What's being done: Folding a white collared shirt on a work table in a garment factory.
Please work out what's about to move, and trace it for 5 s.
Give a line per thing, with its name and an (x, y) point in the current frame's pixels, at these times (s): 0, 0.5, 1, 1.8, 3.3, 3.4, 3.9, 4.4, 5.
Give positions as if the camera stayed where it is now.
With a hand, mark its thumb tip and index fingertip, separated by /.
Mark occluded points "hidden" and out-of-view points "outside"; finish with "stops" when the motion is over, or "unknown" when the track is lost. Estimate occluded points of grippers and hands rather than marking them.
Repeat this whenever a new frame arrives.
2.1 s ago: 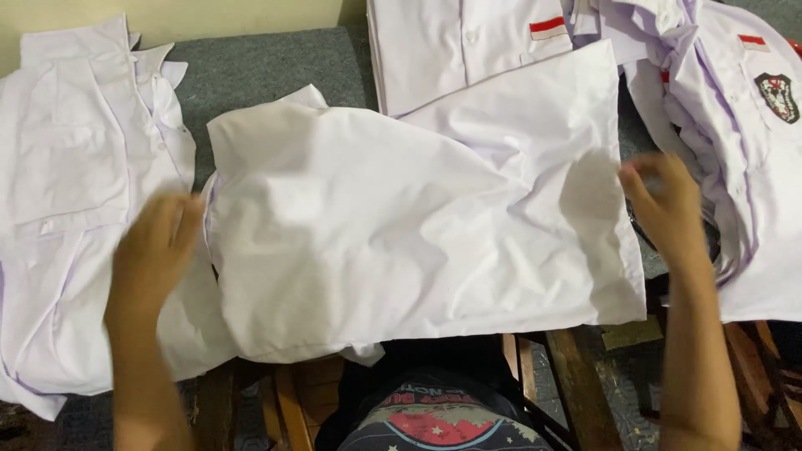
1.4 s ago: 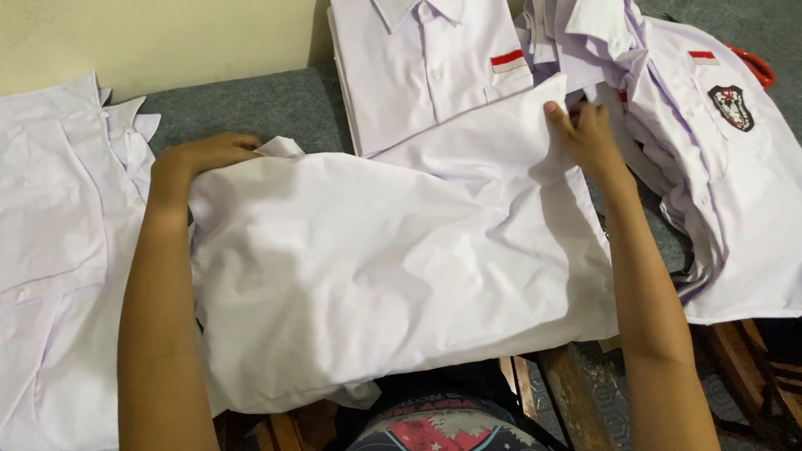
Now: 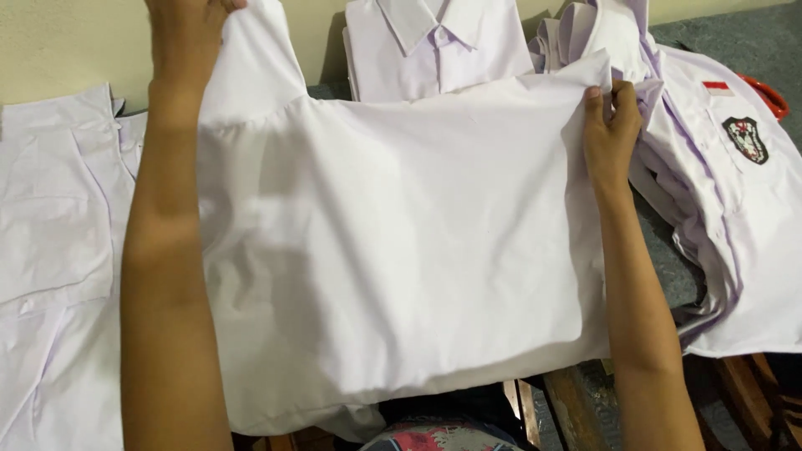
right hand: (595, 85)/(599, 98) (585, 92)/(591, 101) (584, 101)/(587, 101) (470, 120)/(477, 121) (585, 38)/(606, 85) (574, 40)/(594, 86) (550, 69)/(577, 112) (559, 85)/(552, 112) (565, 75)/(590, 110)

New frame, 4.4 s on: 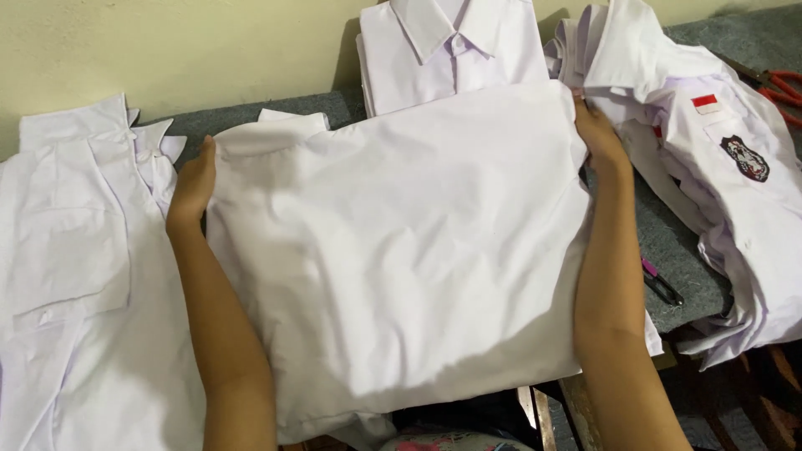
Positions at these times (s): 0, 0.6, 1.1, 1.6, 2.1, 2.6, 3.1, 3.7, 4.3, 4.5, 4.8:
left hand: (215, 135)/(218, 165) (213, 140)/(211, 169) (219, 168)/(222, 203) (212, 216)/(205, 241) (211, 208)/(207, 237) (245, 267)/(230, 242) (275, 290)/(254, 255) (307, 309)/(302, 272) (420, 334)/(416, 290) stops
right hand: (576, 88)/(567, 116) (584, 80)/(609, 115) (599, 115)/(587, 148) (593, 145)/(608, 174) (608, 134)/(609, 154) (605, 183)/(627, 212) (617, 181)/(633, 209) (618, 213)/(654, 242) (422, 362)/(414, 321) (435, 369)/(424, 326) (514, 342)/(506, 305)

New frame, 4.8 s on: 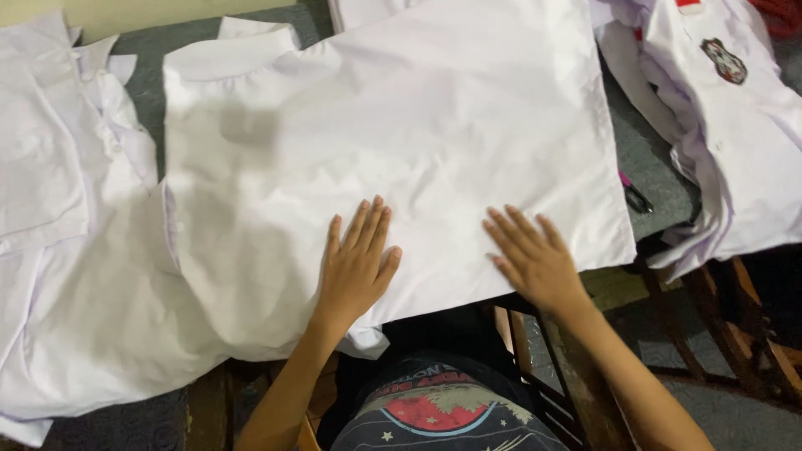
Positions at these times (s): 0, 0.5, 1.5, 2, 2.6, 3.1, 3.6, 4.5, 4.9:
left hand: (399, 252)/(389, 211) (406, 248)/(402, 208) (412, 246)/(406, 210) (413, 247)/(407, 210) (459, 238)/(438, 195) (516, 288)/(526, 276) (436, 231)/(429, 196) stops
right hand: (488, 256)/(480, 220) (625, 234)/(633, 235) (519, 246)/(516, 243) (463, 245)/(465, 244) (661, 162)/(675, 170) (481, 214)/(469, 174) (510, 182)/(508, 142) (534, 173)/(532, 139) (515, 187)/(514, 150)

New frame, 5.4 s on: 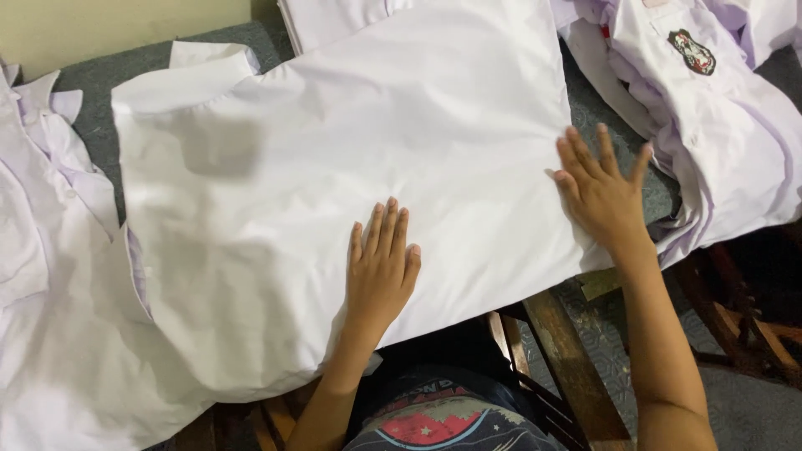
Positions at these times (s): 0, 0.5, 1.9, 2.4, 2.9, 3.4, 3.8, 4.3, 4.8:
white short-sleeved collared shirt: (353, 185) (353, 185) (353, 185) (353, 185) (353, 188) (353, 197) (376, 197) stops
left hand: (416, 248)/(406, 211) (417, 251)/(406, 214) (416, 247)/(408, 211) (416, 247)/(409, 212) (417, 248)/(410, 211) (415, 260)/(407, 220) (295, 290)/(281, 252) (228, 286)/(198, 256) (203, 294)/(189, 259)
right hand: (553, 176)/(560, 136) (549, 163)/(567, 131) (608, 206)/(622, 168) (601, 231)/(610, 193) (603, 265)/(614, 263) (606, 241)/(617, 228) (442, 243)/(426, 218) (362, 287)/(338, 254) (504, 223)/(500, 183)

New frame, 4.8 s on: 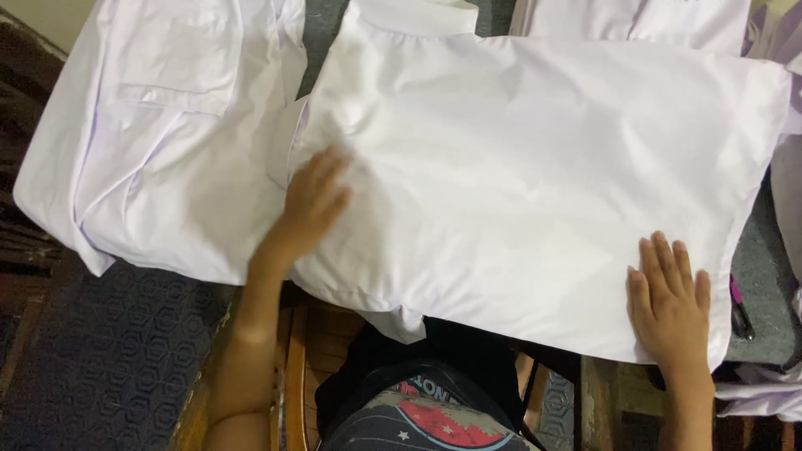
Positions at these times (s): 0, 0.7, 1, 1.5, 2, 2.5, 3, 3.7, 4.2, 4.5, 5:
white short-sleeved collared shirt: (516, 188) (512, 191) (512, 187) (513, 181) (513, 181) (513, 181) (513, 181) (518, 187) (522, 193) (522, 171) (521, 162)
left hand: (342, 187)/(344, 153) (290, 107)/(279, 124) (287, 109)/(277, 122) (326, 139)/(320, 103) (345, 185)/(350, 147) (336, 185)/(348, 153) (291, 275)/(316, 244) (296, 285)/(323, 255) (295, 281)/(315, 258) (291, 222)/(300, 225) (305, 173)/(288, 204)
right hand: (630, 275)/(642, 238) (503, 247)/(496, 208) (509, 251)/(498, 215) (506, 245)/(499, 216) (387, 283)/(373, 243) (468, 322)/(427, 281) (585, 353)/(577, 310) (678, 366)/(663, 332) (728, 358)/(726, 346) (761, 327)/(752, 333) (737, 280)/(748, 309)

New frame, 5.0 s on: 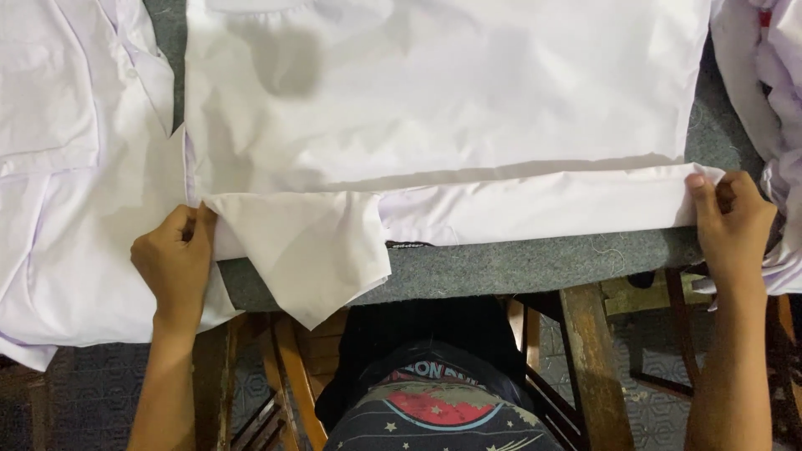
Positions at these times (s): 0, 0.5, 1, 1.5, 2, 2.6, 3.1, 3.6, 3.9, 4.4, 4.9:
white short-sleeved collared shirt: (439, 119) (438, 116) (440, 116) (437, 117) (438, 115) (428, 120) (428, 120) (414, 125) (419, 118) (434, 117) (434, 117)
left hand: (206, 202)/(200, 241) (214, 192)/(201, 244) (231, 208)/(195, 201) (257, 223)/(269, 200) (266, 165)/(245, 132) (320, 210)/(298, 158) (241, 237)/(212, 199) (214, 254)/(205, 252) (207, 253)/(194, 259) (316, 203)/(307, 160) (323, 207)/(308, 161)
right hand: (697, 178)/(713, 205) (686, 169)/(705, 173) (664, 163)/(695, 159) (386, 261)/(372, 262) (379, 104)/(372, 87) (300, 138)/(283, 106) (309, 123)/(285, 90) (311, 121)/(286, 91) (312, 121)/(288, 91) (346, 253)/(326, 210) (425, 234)/(413, 190)

